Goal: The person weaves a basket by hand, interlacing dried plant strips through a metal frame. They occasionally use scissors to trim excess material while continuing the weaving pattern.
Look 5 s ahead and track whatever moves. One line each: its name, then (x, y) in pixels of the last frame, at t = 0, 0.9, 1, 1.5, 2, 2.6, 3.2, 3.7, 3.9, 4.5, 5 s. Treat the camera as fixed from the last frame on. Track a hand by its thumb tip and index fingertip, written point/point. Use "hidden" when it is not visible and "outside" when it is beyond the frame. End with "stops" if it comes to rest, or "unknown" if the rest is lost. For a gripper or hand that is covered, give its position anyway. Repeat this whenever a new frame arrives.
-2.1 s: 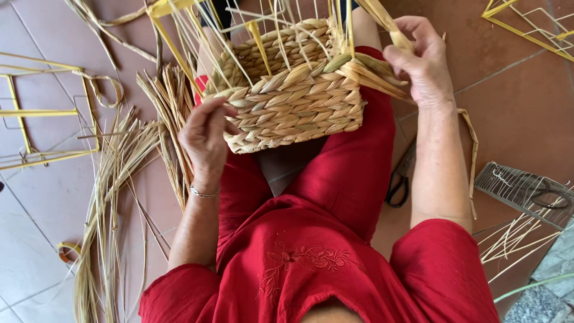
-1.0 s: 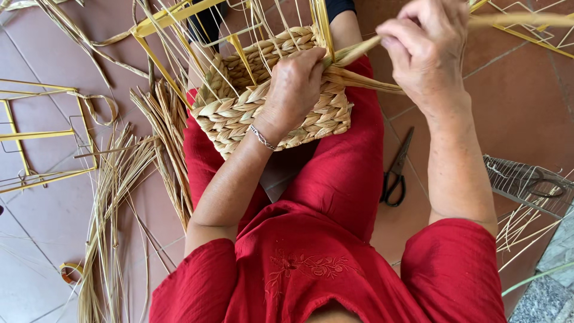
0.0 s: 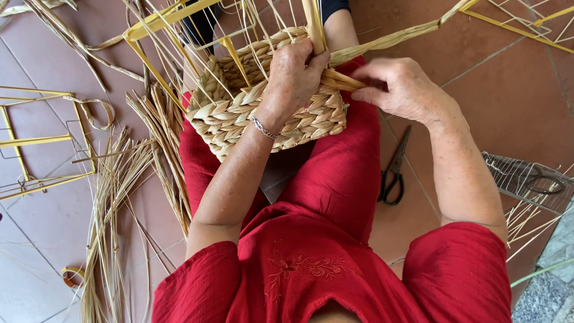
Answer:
woven basket on yellow metal frame: (265, 97) (264, 99) (259, 100) (234, 102) (271, 90) (282, 99) (279, 101) (283, 100) (283, 101) (286, 97) (281, 100)
dried plant strip with greenish tint: (395, 39) (376, 84) (370, 81) (282, 92) (269, 117) (266, 131) (185, 150) (185, 150) (185, 150) (185, 150) (215, 119)
tan dried plant strip: (348, 83) (352, 54) (350, 54) (251, 60) (253, 82) (277, 87) (237, 82) (252, 87) (247, 91) (317, 80) (266, 88)
left hand: (328, 53)/(319, 64) (333, 58)/(321, 69) (321, 62)/(312, 73) (190, 72)/(193, 76) (188, 87)/(191, 84) (205, 81)/(200, 74) (246, 102)/(242, 82) (244, 95)/(238, 86) (243, 88)/(233, 87) (240, 77)/(237, 63) (238, 94)/(254, 75)
right hand: (357, 94)/(357, 74) (353, 60)/(358, 65) (359, 60)/(359, 61) (314, 41)/(317, 53) (338, 61)/(348, 63) (356, 76)/(368, 59) (272, 58)/(283, 65) (285, 82)/(298, 70) (276, 83)/(294, 73) (391, 68)/(411, 61) (303, 101)/(308, 88)

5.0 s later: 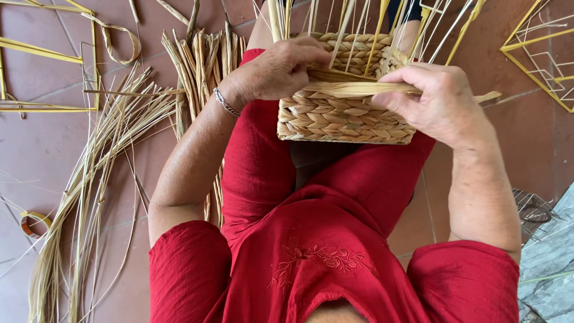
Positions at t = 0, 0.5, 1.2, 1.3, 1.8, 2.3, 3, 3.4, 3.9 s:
woven basket on yellow metal frame: (350, 92) (350, 92) (348, 92) (348, 93) (350, 94) (355, 95) (360, 97) (351, 96) (355, 96)
dried plant strip with greenish tint: (363, 89) (361, 61) (339, 75) (338, 79) (369, 83) hidden hidden (385, 119) (380, 109)
tan dried plant strip: (345, 75) (350, 104) (350, 104) (350, 104) (360, 97) (369, 70) (367, 67) (368, 82) (402, 89)
left hand: (306, 72)/(331, 59) (328, 92)/(324, 79) (319, 70)/(315, 65) (326, 63)/(319, 54) (336, 60)/(338, 63) (346, 99)/(340, 80) (334, 96)/(334, 94) (345, 57)/(337, 48) (344, 55)/(359, 29)
right hand: (379, 100)/(387, 90) (381, 56)/(399, 56) (339, 80)/(361, 76) (342, 85)/(362, 85) (367, 104)/(375, 94) (388, 56)/(399, 57) (351, 77)/(377, 65) (379, 95)/(390, 91) (393, 128)/(406, 122)

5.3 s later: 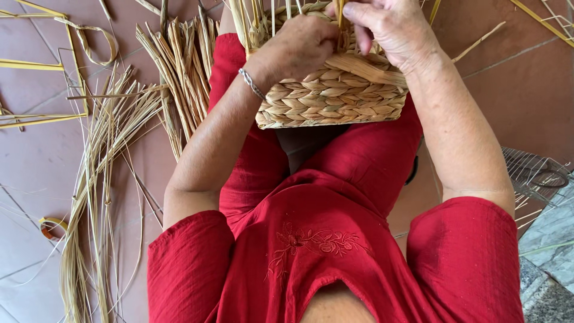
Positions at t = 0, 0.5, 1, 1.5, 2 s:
woven basket on yellow metal frame: (332, 76) (331, 66) (321, 62) (329, 65) (318, 69)
dried plant strip with greenish tint: (345, 11) (366, 23) (379, 53) (396, 61) (400, 94)
left hand: (326, 37)/(330, 48) (329, 26)/(332, 35) (243, 43)/(241, 34) (248, 45)/(242, 47) (242, 54)/(234, 61)
right hand: (348, 10)/(338, 9) (352, 14)/(378, 26) (434, 25)/(418, 47) (469, 45)/(451, 74) (476, 97)/(452, 111)

